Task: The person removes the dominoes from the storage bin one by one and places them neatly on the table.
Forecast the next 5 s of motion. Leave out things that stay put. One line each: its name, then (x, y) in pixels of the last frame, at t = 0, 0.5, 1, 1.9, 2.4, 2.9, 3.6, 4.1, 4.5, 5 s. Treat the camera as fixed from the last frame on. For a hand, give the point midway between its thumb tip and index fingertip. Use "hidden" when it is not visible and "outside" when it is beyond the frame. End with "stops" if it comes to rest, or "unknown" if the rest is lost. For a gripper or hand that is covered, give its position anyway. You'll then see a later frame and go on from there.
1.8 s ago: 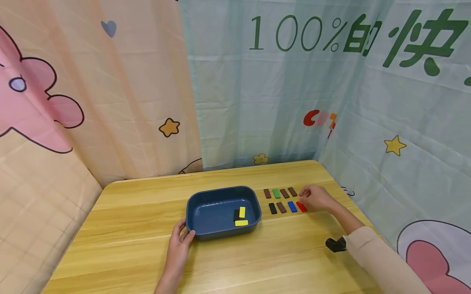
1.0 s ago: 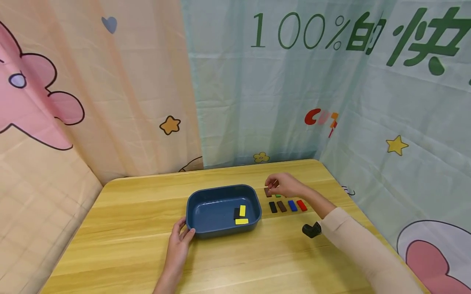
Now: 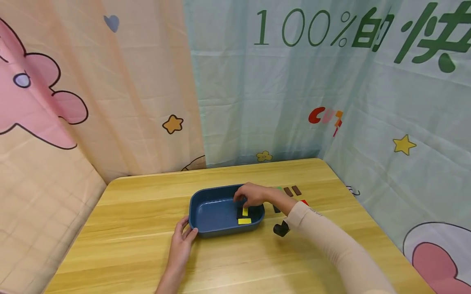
black domino: (239, 213) (238, 213) (237, 214) (260, 194) (274, 202) (280, 220) stops
right hand: (237, 206) (235, 213) (236, 212) (258, 196) (276, 206) (283, 223) (284, 224) (284, 222) (280, 214) (257, 204)

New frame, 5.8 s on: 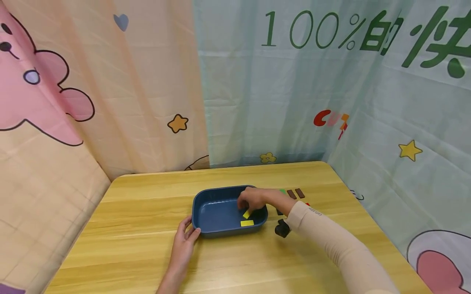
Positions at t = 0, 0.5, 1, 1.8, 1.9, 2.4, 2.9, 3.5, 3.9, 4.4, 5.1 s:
yellow domino: (247, 214) (243, 213) (242, 207) (251, 203) (253, 202) (267, 201) (286, 209) (296, 224) stops
right hand: (242, 214) (241, 215) (239, 209) (249, 203) (251, 202) (265, 201) (285, 209) (295, 224) (294, 225) (292, 217) (264, 202)

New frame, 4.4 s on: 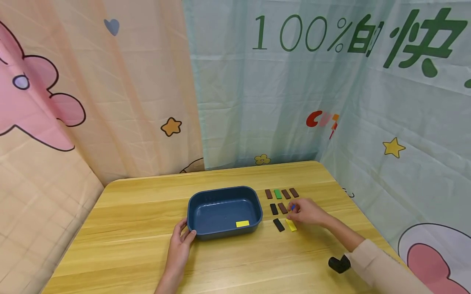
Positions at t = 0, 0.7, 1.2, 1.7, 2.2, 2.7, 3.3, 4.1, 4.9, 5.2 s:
yellow domino: (242, 224) (242, 224) (242, 224) (243, 223) (240, 218) (236, 214) (241, 207) (256, 202) (279, 207) (289, 212)
right hand: (287, 217) (258, 203) (235, 207) (235, 220) (236, 221) (231, 215) (236, 206) (253, 200) (276, 205) (287, 209)

